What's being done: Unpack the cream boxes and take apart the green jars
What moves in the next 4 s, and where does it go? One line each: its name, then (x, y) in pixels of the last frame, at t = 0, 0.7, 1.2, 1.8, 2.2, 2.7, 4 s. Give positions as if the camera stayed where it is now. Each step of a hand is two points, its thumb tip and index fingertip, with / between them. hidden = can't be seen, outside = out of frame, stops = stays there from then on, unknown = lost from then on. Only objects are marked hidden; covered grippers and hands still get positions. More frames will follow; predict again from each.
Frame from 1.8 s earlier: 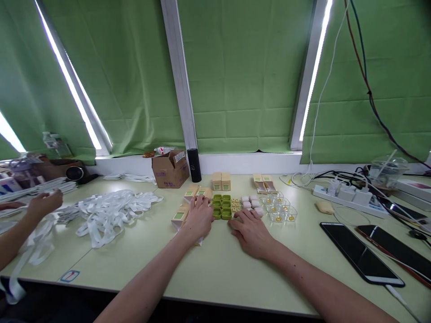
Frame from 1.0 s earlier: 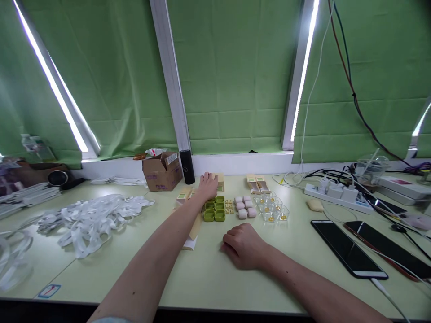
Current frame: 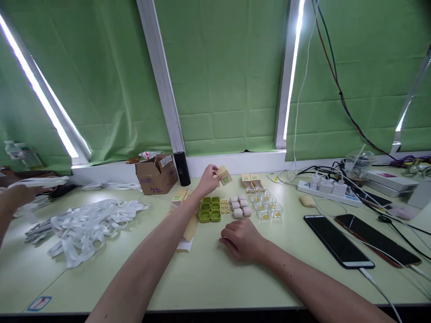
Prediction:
cream carton with green label: (224, 176) (229, 216) (229, 227) (231, 227) (227, 213) stops
left hand: (220, 176)/(218, 170) (226, 211)/(221, 206) (218, 226)/(222, 210) (229, 236)/(228, 219) (226, 221)/(222, 208) (220, 219)/(222, 213) (224, 223)/(221, 208)
right hand: (223, 240)/(229, 243) (235, 213)/(237, 199) (239, 229)/(229, 209) (245, 210)/(239, 201) (239, 210)/(236, 202) (232, 222)/(229, 203) (242, 204)/(241, 193)

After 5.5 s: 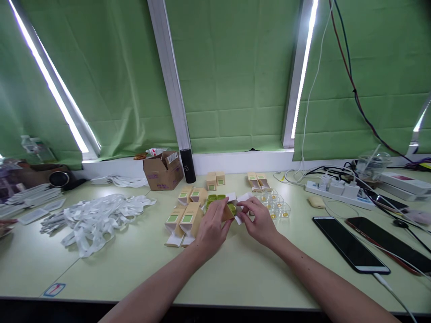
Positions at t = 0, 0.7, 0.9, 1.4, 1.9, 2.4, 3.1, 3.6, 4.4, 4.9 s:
cream carton with green label: (228, 211) (231, 211) (230, 211) (230, 205) (231, 206) (225, 203) (217, 200) (215, 195) (224, 200) (240, 194)
green jar lid: (233, 208) (239, 207) (240, 206) (244, 215) (239, 223) (245, 216) (247, 221) stops
clear jar body: hidden hidden (236, 210) (240, 220) (237, 230) (242, 220) (243, 229) stops
left hand: (230, 217)/(230, 198) (229, 216)/(234, 199) (229, 216)/(232, 198) (224, 213)/(230, 196) (224, 214)/(234, 199) (219, 210)/(226, 193) (217, 206)/(215, 188) (213, 199)/(213, 191) (216, 201)/(223, 195) (228, 195)/(228, 186)
right hand: (240, 211)/(236, 207) (244, 202)/(244, 206) (246, 200)/(245, 203) (245, 204)/(245, 210) (235, 213)/(228, 215) (242, 204)/(237, 210) (243, 215)/(240, 222) (241, 213)/(235, 219) (240, 204)/(235, 202) (245, 199)/(239, 202)

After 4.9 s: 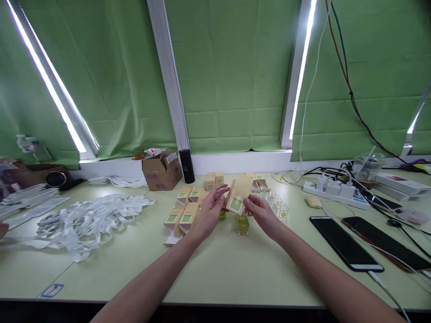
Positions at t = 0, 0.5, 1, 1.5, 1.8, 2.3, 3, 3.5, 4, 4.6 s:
left hand: (227, 195)/(228, 186) (236, 208)/(234, 189) (234, 209)/(232, 191) (233, 211)/(230, 192) (233, 217)/(231, 193) (233, 216)/(230, 193) (229, 206)/(229, 195) (236, 211)/(228, 192) (219, 198)/(225, 196) (235, 207)/(234, 205)

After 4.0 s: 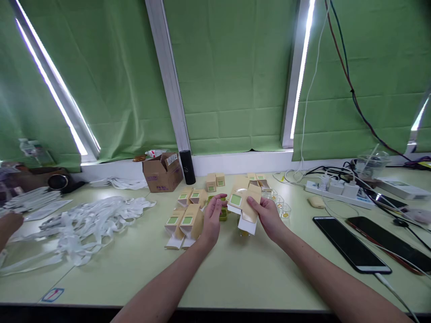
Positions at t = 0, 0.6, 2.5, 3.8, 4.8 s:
cream carton with green label: (244, 201) (243, 201) (237, 182) hidden (244, 181)
left hand: (220, 199)/(226, 197) (236, 208)/(235, 206) (236, 177)/(231, 176) unknown
right hand: (249, 197)/(244, 199) (247, 200)/(242, 202) (255, 210)/(252, 213) (254, 211)/(251, 213) (257, 206)/(255, 206)

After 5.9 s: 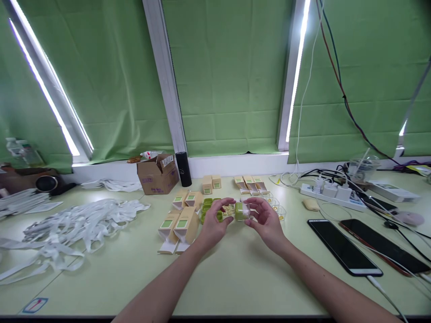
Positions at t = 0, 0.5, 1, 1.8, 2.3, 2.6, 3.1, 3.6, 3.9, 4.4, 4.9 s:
green jar lid: (238, 212) (238, 211) (236, 218) (221, 205) (221, 204) (222, 204) (222, 204) (222, 204) (221, 204) (225, 212) (233, 208)
clear jar body: (245, 212) (244, 212) (240, 223) (241, 215) (271, 212) (288, 224) (288, 226) (287, 227) stops
white inner jar cup: (244, 212) (243, 212) (241, 222) (228, 206) (227, 205) (228, 205) (228, 205) (229, 204) (228, 205) (231, 211) (239, 208)
left hand: (232, 218)/(234, 201) (232, 211)/(235, 206) (235, 210)/(234, 215) (220, 198)/(219, 206) (220, 198)/(218, 205) (221, 198)/(218, 205) (220, 198)/(219, 205) (221, 198)/(219, 206) (221, 200)/(219, 207) (226, 208)/(221, 214) (224, 202)/(224, 209)
right hand: (245, 218)/(249, 203) (247, 216)/(247, 203) (241, 222)/(239, 211) (248, 219)/(243, 207) (266, 209)/(267, 213) (287, 222)/(284, 228) (294, 227)/(289, 231) (293, 224)/(287, 222) (259, 208)/(251, 201) (233, 217)/(228, 204) (237, 208)/(234, 209)

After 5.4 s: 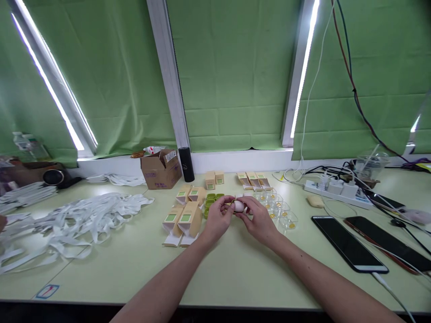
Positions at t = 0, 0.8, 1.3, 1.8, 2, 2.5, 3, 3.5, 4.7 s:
green jar lid: (234, 206) (233, 207) (233, 207) (234, 206) (233, 205) (235, 205) (237, 203) (231, 198) (226, 196)
white inner jar cup: (238, 206) (240, 207) (238, 206) (239, 206) (239, 206) (242, 204) (246, 199) (251, 193) (255, 211)
left hand: (237, 206)/(236, 201) (235, 209)/(238, 201) (234, 208)/(238, 201) (235, 206)/(237, 201) (235, 209)/(237, 199) (242, 209)/(241, 199) (240, 205)/(239, 198) (233, 200)/(229, 190) (228, 197)/(221, 191)
right hand: (239, 212)/(236, 202) (242, 210)/(236, 202) (242, 209)/(235, 202) (243, 209)/(235, 201) (245, 210)/(234, 202) (244, 208)/(240, 201) (248, 199)/(245, 198) (255, 192)/(249, 195) (263, 216)/(254, 212)

